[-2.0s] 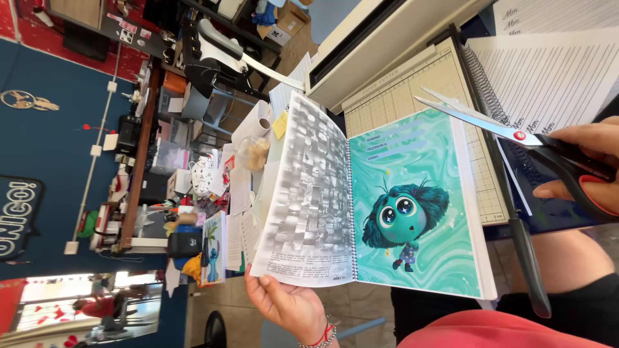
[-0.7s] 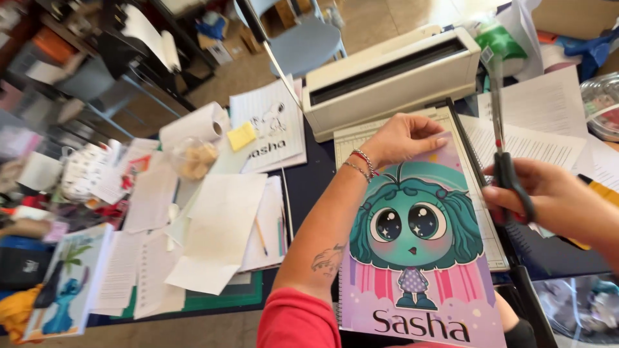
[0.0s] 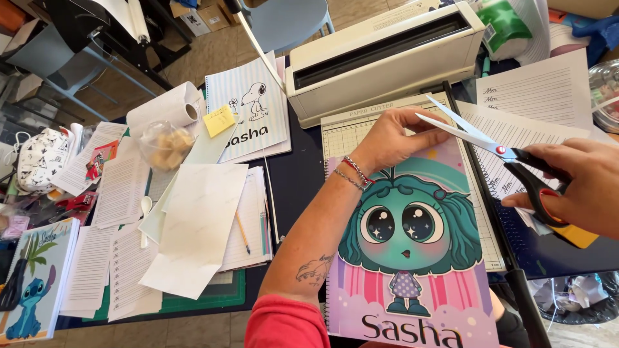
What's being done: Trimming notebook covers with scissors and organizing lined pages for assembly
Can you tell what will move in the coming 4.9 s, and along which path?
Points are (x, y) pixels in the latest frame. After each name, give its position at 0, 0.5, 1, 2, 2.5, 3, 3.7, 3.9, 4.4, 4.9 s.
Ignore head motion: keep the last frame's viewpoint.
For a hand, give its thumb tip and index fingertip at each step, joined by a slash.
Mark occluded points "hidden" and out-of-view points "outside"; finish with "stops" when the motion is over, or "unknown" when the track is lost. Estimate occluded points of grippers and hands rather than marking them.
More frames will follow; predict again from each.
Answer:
purple spiral notebook with teal cartoon girl: (406, 242) (402, 245) (403, 247) (400, 242) (418, 251) (413, 243) (408, 241) (409, 242) (410, 242) (405, 246)
scissors with red and black handles: (503, 152) (494, 154) (496, 154) (532, 191) (539, 197) (552, 220) stops
left hand: (446, 137)/(452, 127) (443, 143)/(447, 131) (446, 147)/(447, 134) (444, 191)/(439, 151) (442, 157)/(416, 110) (412, 310)/(430, 295) (431, 318)/(434, 308) (432, 317)/(437, 307) (439, 318)/(445, 310) (414, 315)/(442, 307)
right hand: (507, 202)/(522, 152) (508, 198)/(512, 152) (509, 197)/(515, 152) (558, 228)/(561, 206) (550, 238)/(561, 212) (501, 316)/(505, 260) (414, 154)/(415, 145) (411, 156)/(418, 149) (413, 158)/(414, 152) (444, 151)/(440, 158)

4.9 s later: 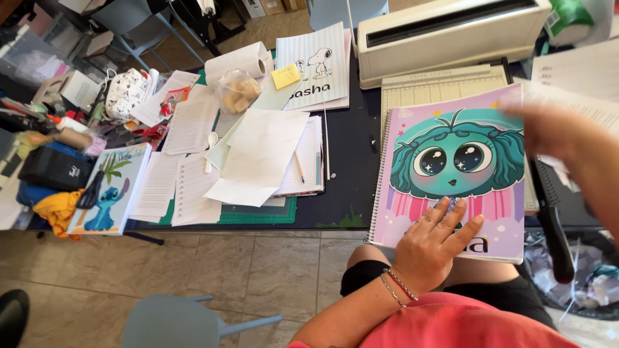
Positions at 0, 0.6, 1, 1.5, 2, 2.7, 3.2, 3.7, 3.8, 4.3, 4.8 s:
purple spiral notebook with teal cartoon girl: (452, 174) (496, 94) (489, 115) (482, 120) (483, 111) (459, 132) (384, 170) (236, 231) (239, 224) (269, 195) (329, 244)
left hand: (450, 233)/(480, 220) (401, 106)/(397, 107) (404, 118)/(396, 129) (406, 116)/(401, 128) (403, 108)/(389, 125) (363, 122)/(370, 122) (351, 189)/(313, 157) (252, 293)/(229, 231) (246, 281)/(220, 231) (273, 268)/(262, 210) (293, 218)/(259, 182)
right hand: (496, 108)/(491, 117) (570, 70)/(563, 26) (592, 46)/outside (585, 31)/(585, 11) (570, 46)/(589, 14) (525, 161)/(515, 146) (436, 197)/(441, 201) (304, 262)/(289, 243) (303, 260)/(287, 238) (340, 237)/(320, 206) (389, 249)/(375, 227)

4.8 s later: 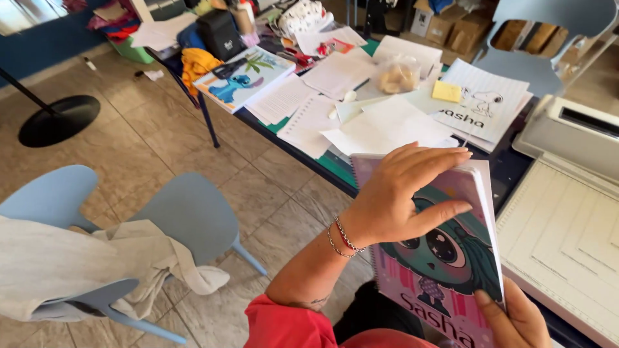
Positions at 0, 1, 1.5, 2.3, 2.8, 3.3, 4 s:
purple spiral notebook with teal cartoon girl: (435, 251) (472, 296) (493, 308) (462, 312) (452, 310) stops
scissors with red and black handles: outside outside outside (611, 346) (596, 331) (588, 328) (590, 329)
left hand: (464, 206)/(466, 158) (435, 246)/(445, 240) (475, 295)/(490, 285) (485, 302)/(488, 281) (477, 301)/(483, 279) stops
right hand: (477, 297)/(471, 270) outside/(502, 313) unknown

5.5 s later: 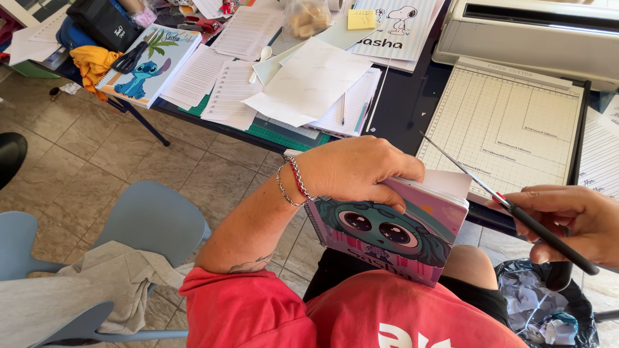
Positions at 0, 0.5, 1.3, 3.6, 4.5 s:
purple spiral notebook with teal cartoon girl: (384, 227) (382, 227) (377, 186) (359, 177) (220, 35)
scissors with red and black handles: (501, 200) (498, 197) (573, 181) hidden hidden
left hand: (402, 211)/(411, 190) (401, 213)/(403, 191) (331, 169)/(330, 143) (287, 157)/(293, 151) (170, 81)/(183, 90)
right hand: (531, 261)/(494, 200) (522, 259)/(495, 194) (524, 222)/(538, 182) unknown

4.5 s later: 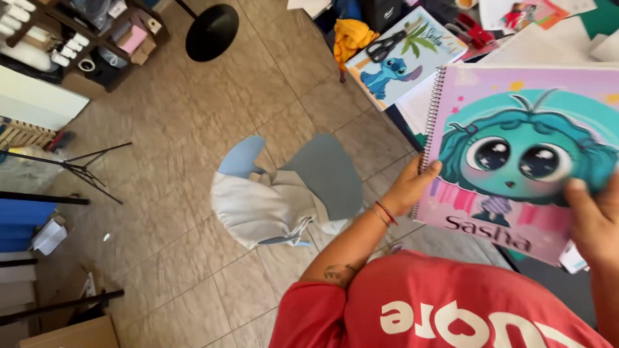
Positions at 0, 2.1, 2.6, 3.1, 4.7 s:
Stitch spiral notebook: (406, 58) (410, 58) (409, 68) (411, 70) (477, 43)
left hand: (439, 166)/(440, 168) (366, 75)/(350, 72) (352, 77)/(348, 73) (376, 67)/(380, 64) (419, 72)/(431, 47)

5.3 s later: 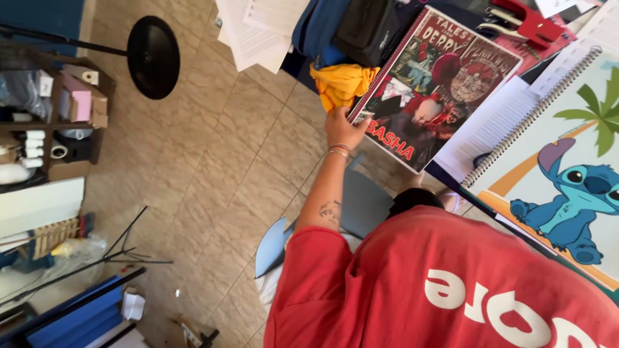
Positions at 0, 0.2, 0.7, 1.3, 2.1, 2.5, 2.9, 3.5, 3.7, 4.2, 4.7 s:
Stitch spiral notebook: (590, 158) (578, 152) (554, 141) (436, 98) (514, 111) stops
left hand: (372, 119)/(351, 108) (369, 113)/(356, 110) (361, 116)/(361, 112) (359, 111)/(352, 105) (480, 117)/(484, 89) (586, 224)/(613, 200) (606, 266)/outside (594, 213)/outside outside outside outside

